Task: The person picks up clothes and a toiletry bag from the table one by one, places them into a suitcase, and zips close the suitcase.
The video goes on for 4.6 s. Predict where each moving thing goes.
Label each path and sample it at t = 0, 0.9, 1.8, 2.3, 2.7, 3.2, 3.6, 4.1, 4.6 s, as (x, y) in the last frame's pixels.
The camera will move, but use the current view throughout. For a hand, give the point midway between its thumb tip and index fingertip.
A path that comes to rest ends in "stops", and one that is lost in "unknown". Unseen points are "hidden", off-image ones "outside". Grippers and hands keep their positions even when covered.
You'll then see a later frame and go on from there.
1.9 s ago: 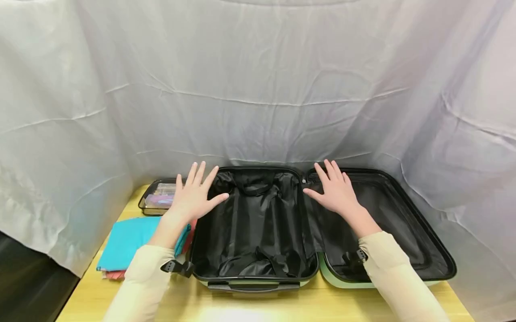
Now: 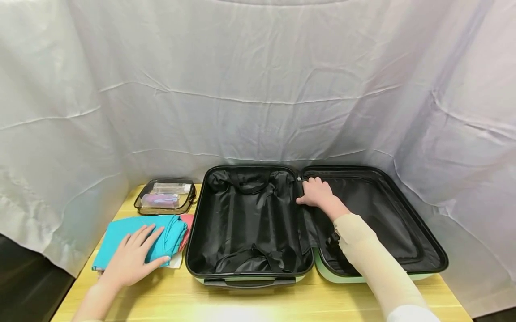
folded turquoise shirt: (140, 241) (142, 238) (144, 239) (144, 237) (148, 230) (149, 213) (154, 199) (167, 185) (182, 179)
left hand: (169, 242) (159, 238) (166, 240) (157, 234) (150, 225) (141, 207) (147, 189) (161, 176) (178, 168)

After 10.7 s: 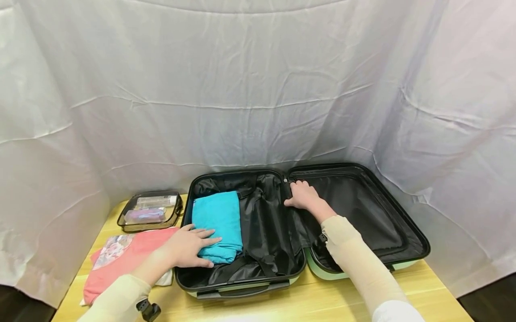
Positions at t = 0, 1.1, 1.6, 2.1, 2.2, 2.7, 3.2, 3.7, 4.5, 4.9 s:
left hand: (220, 250) (211, 242) (187, 231) (152, 226) (146, 225) (115, 235) (112, 244) (115, 249) (120, 245) (114, 247)

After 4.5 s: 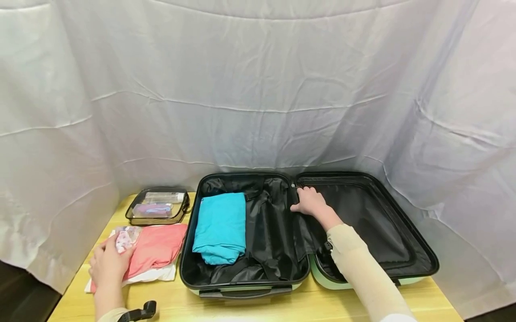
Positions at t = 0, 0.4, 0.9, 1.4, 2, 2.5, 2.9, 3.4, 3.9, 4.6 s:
folded pink printed shirt: (143, 251) (143, 252) (143, 251) (143, 251) (142, 252) (141, 253) (141, 253) (140, 254) (141, 254) (142, 240)
left hand: (126, 238) (120, 240) (125, 238) (126, 237) (127, 236) (133, 239) (133, 240) (134, 239) (136, 242) (138, 224)

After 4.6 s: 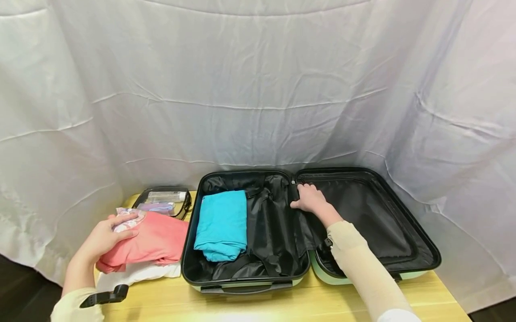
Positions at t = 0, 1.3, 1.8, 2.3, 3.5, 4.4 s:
folded pink printed shirt: (144, 239) (159, 240) (161, 240) (160, 236) (150, 198) (178, 185)
left hand: (140, 223) (164, 224) (168, 228) (164, 225) (141, 190) (172, 173)

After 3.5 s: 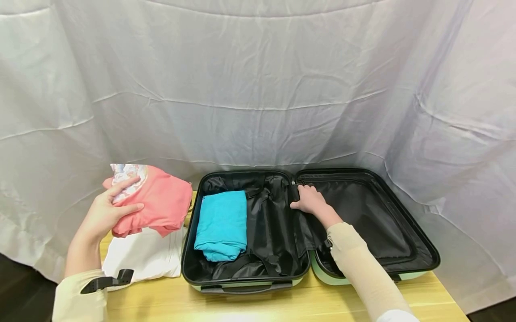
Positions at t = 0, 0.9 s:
folded pink printed shirt: (151, 199) (179, 185)
left hand: (141, 191) (173, 174)

